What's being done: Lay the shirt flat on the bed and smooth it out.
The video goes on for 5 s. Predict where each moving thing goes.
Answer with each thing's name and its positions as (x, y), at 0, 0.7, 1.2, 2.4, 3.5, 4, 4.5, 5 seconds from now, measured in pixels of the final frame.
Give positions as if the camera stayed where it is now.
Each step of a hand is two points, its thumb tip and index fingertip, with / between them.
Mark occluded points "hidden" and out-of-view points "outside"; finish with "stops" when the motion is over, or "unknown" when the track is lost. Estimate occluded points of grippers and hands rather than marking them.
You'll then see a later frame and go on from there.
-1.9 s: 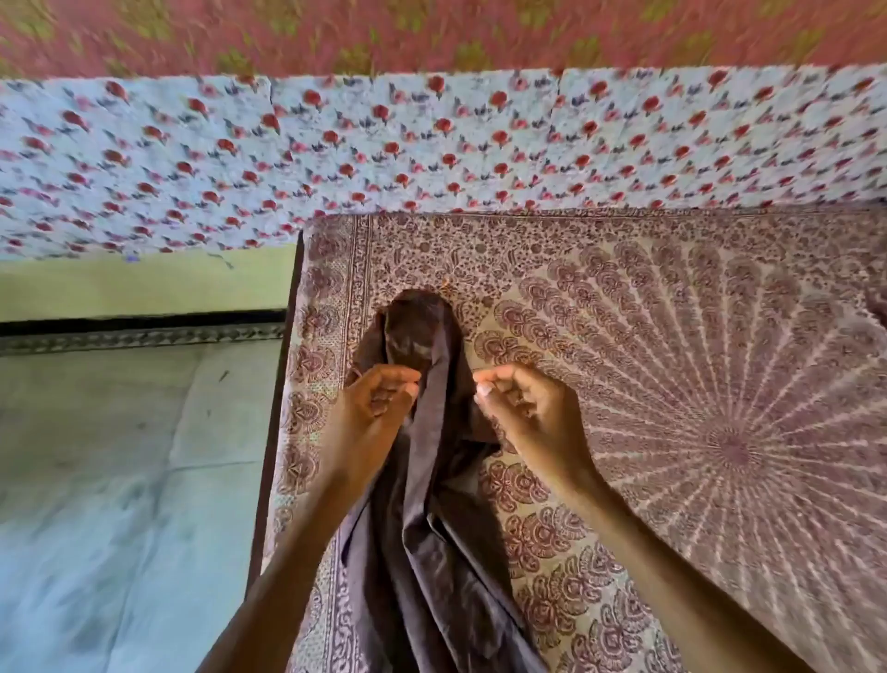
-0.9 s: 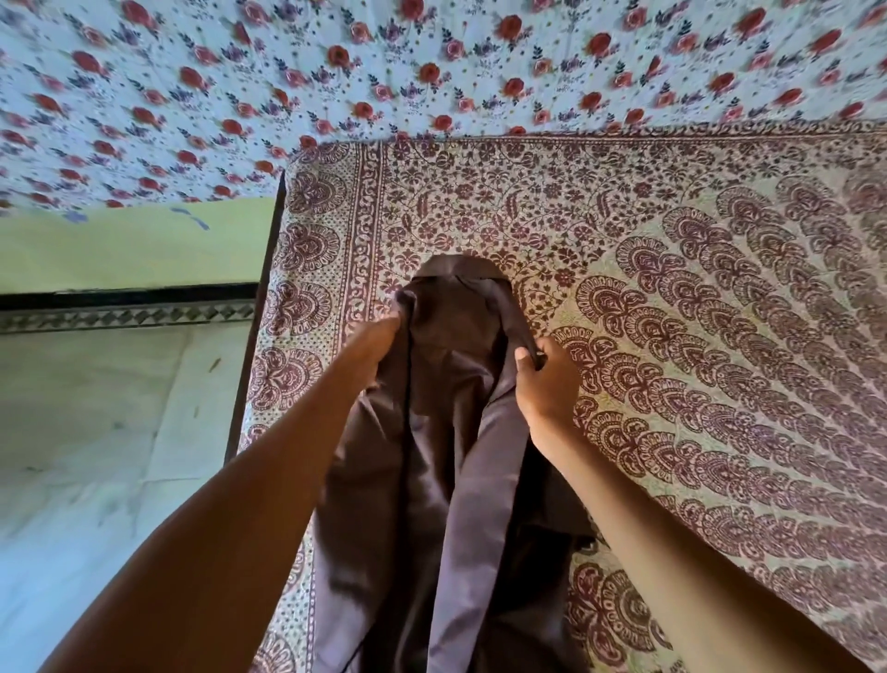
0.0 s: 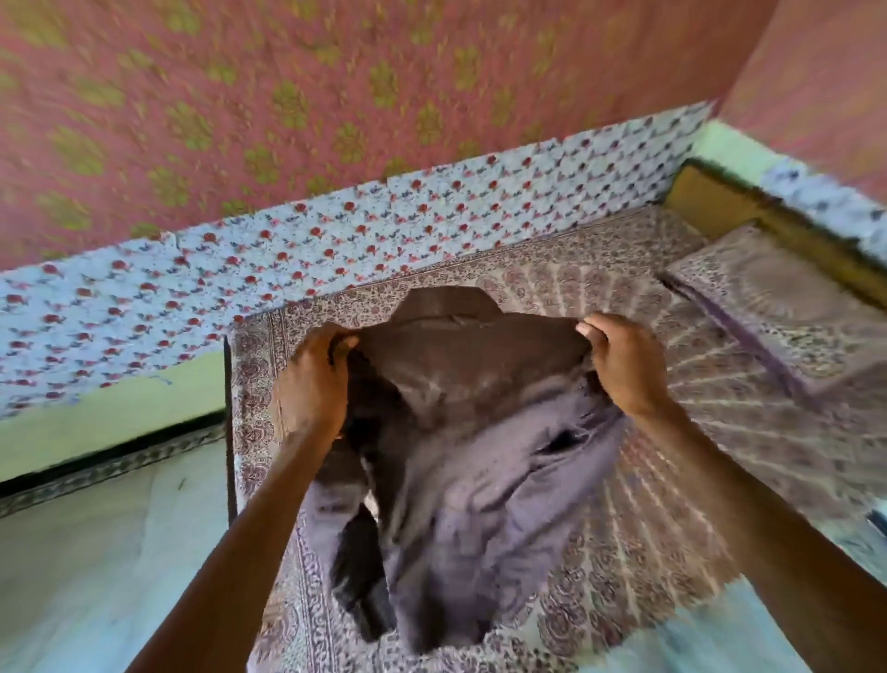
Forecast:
dark brown long-sleeved shirt: (464, 472) outside (860, 669) (530, 413) (528, 393) (529, 395) (522, 391) (516, 399)
left hand: (347, 336)/(346, 336) (715, 529)/(662, 534) (677, 445)/(631, 475) (447, 338)/(444, 341) (521, 342)/(510, 330) (492, 314)/(477, 319) (490, 324)/(492, 319) (491, 328)/(485, 325)
right hand: (590, 324)/(585, 325) outside outside (565, 319)/(565, 324) (564, 307)/(567, 313) (560, 317)/(557, 311) (518, 316)/(516, 312) (515, 316)/(517, 316)

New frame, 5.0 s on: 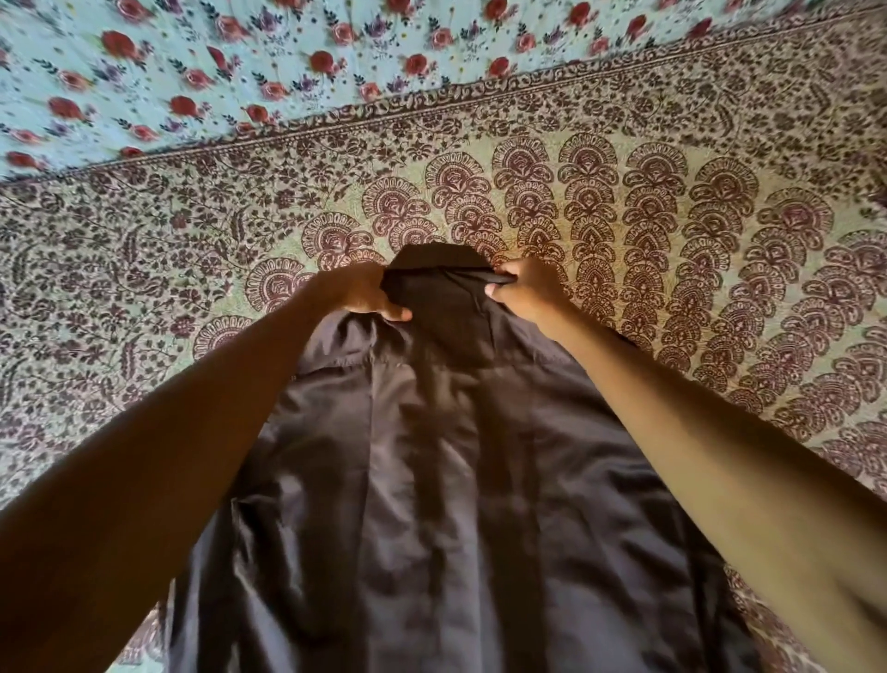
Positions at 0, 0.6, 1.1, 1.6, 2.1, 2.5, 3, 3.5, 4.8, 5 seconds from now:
dark brown long-sleeved shirt: (443, 513) (447, 515) (444, 516) (456, 498) (460, 505) (444, 500) (432, 512) (421, 529) (460, 624) (480, 659)
left hand: (415, 321)/(411, 300) (420, 311)/(387, 276) (458, 353)/(459, 317) (484, 368)/(501, 311) (350, 310)/(337, 300) (294, 304)/(261, 327) (284, 309)/(273, 321) (343, 395)/(334, 351) outside/(608, 620) outside/(638, 637)
right hand: (487, 286)/(494, 282) (482, 295)/(504, 277) (522, 305)/(553, 299) (618, 302)/(635, 314) (466, 339)/(460, 325) (371, 345)/(395, 299) (359, 340)/(390, 293) (412, 365)/(424, 320) outside outside

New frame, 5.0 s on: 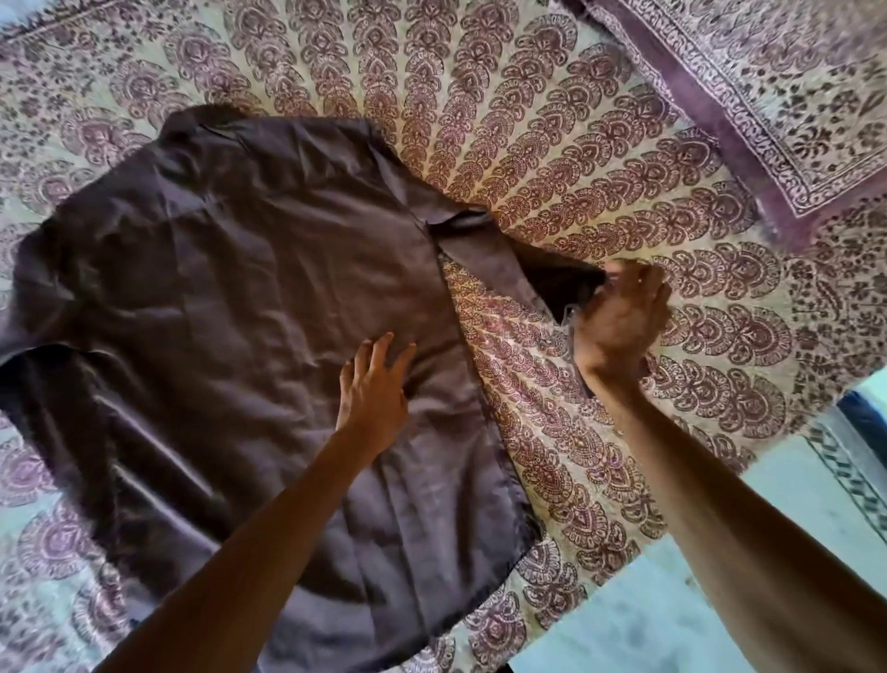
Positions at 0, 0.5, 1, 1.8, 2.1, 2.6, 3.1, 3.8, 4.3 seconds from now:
dark brown long-sleeved shirt: (277, 375) (279, 380) (275, 410) (271, 458) (269, 452) (267, 456) (251, 440) (219, 431) (192, 426)
left hand: (398, 395)/(410, 344) (418, 541)/(439, 498) (360, 672)/(385, 625) outside/(316, 659) (318, 665)/(320, 651) outside/(294, 664) (146, 647)/(146, 633) (66, 521)/(69, 530) outside
right hand: (596, 286)/(618, 271) (511, 504)/(531, 505) (476, 621)/(469, 567) outside/(400, 663) (394, 672)/(389, 666) outside outside (92, 606)/(128, 598) (110, 613)/(130, 612)

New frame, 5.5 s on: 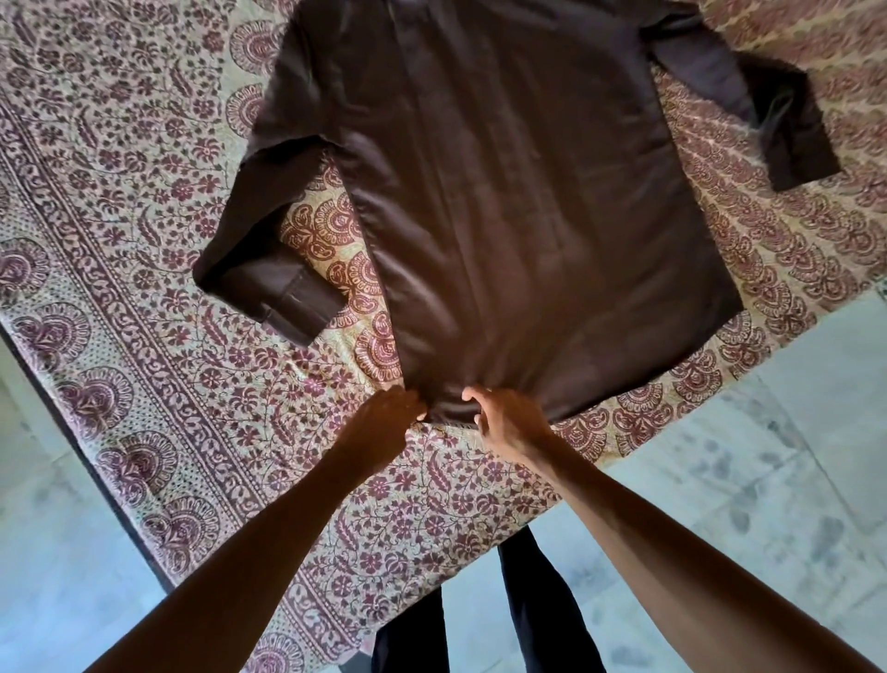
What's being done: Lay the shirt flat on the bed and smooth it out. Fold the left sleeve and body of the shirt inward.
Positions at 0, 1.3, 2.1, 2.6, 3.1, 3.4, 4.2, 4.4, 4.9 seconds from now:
dark brown long-sleeved shirt: (513, 187) (523, 164) (495, 155) (483, 142) (475, 127) (467, 123) (501, 146) (498, 136) (419, 117)
left hand: (388, 431)/(419, 417) (249, 229)/(239, 206) (110, 219)/(73, 230) (44, 201)/(10, 216) (73, 238)/(46, 241) (86, 206)/(36, 180) (278, 96)/(265, 63) (211, 122)/(171, 111) (104, 208)/(79, 187)
right hand: (480, 416)/(465, 394) (316, 108)/(310, 116) (306, 160)/(295, 160) (278, 151)/(277, 174) (295, 100)/(293, 63) (299, 105)/(293, 62) (297, 72)/(292, 34) (300, 64)/(304, 27) (171, 175)/(166, 140)

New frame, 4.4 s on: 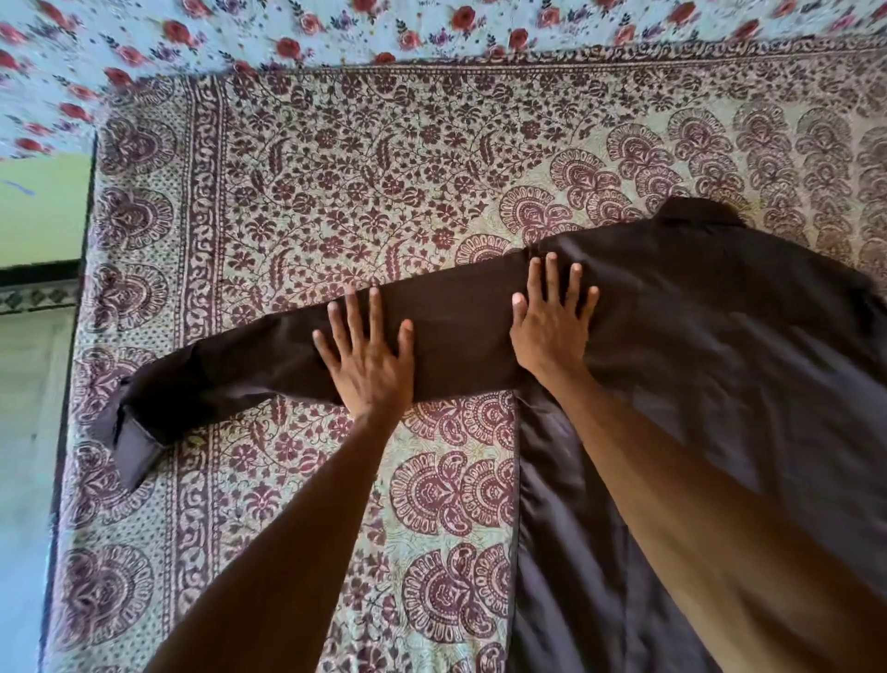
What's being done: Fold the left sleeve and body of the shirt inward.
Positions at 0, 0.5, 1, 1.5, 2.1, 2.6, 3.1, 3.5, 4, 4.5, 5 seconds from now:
dark brown long-sleeved shirt: (693, 444) (630, 415) (552, 410) (545, 419) (547, 422) (607, 399) (602, 408) (685, 492) (685, 492) (708, 469) (806, 491)
left hand: (402, 325)/(367, 295) (247, 381)/(235, 346) (109, 409)/(69, 442) (53, 393)/(27, 390) (42, 380)/(26, 338) (251, 368)/(251, 327) (137, 397)/(106, 362) (266, 441)/(285, 403) (648, 469)/(646, 437) (871, 440)/(854, 393) outside/(880, 390)
right hand: (518, 299)/(538, 266) (333, 363)/(346, 318) (257, 393)/(241, 347) (268, 378)/(256, 334) (253, 396)/(280, 357) (302, 369)/(306, 326) (302, 373)/(319, 324) (404, 429)/(398, 406) (793, 472)/(774, 451) outside outside

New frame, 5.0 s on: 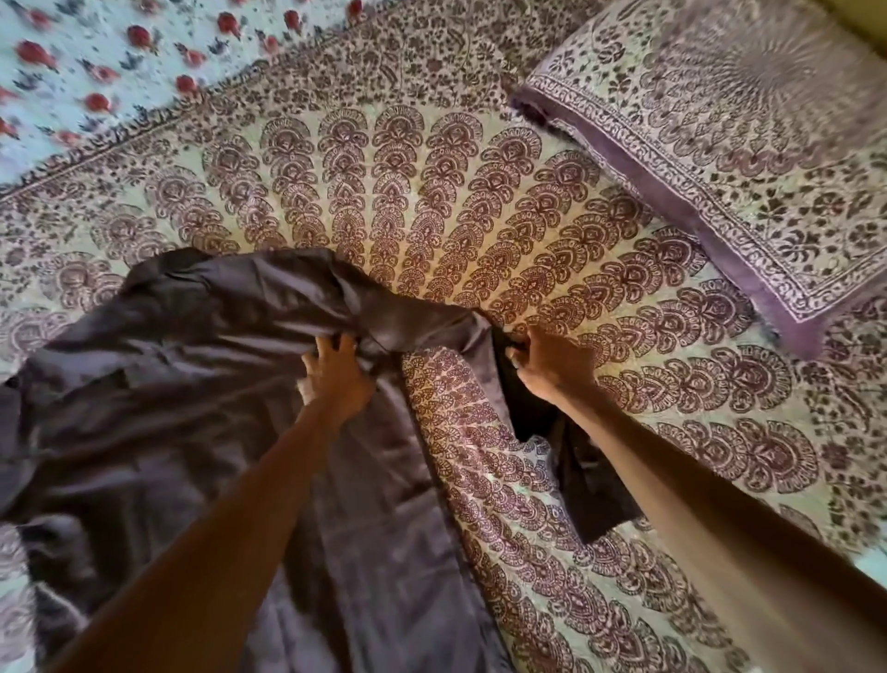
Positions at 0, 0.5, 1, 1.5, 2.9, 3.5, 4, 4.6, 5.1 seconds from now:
dark brown long-sleeved shirt: (236, 486) (287, 448) (298, 410) (336, 367) (222, 448) (281, 393) (375, 346) (392, 345) (368, 352)
left hand: (369, 377)/(355, 342) (464, 274)/(486, 235) (491, 275)/(481, 249) (503, 257)/(502, 230) (350, 278)/(333, 256) (406, 290)/(394, 255) (526, 286)/(518, 241) (565, 284)/(566, 241) (566, 287)/(568, 241)
right hand: (512, 347)/(531, 349) (585, 265)/(592, 275) (613, 251)/(628, 235) (669, 239)/(691, 224) (487, 276)/(493, 235) (581, 264)/(606, 238) (663, 257)/(664, 248) (729, 264)/(733, 268) (685, 255)/(688, 259)

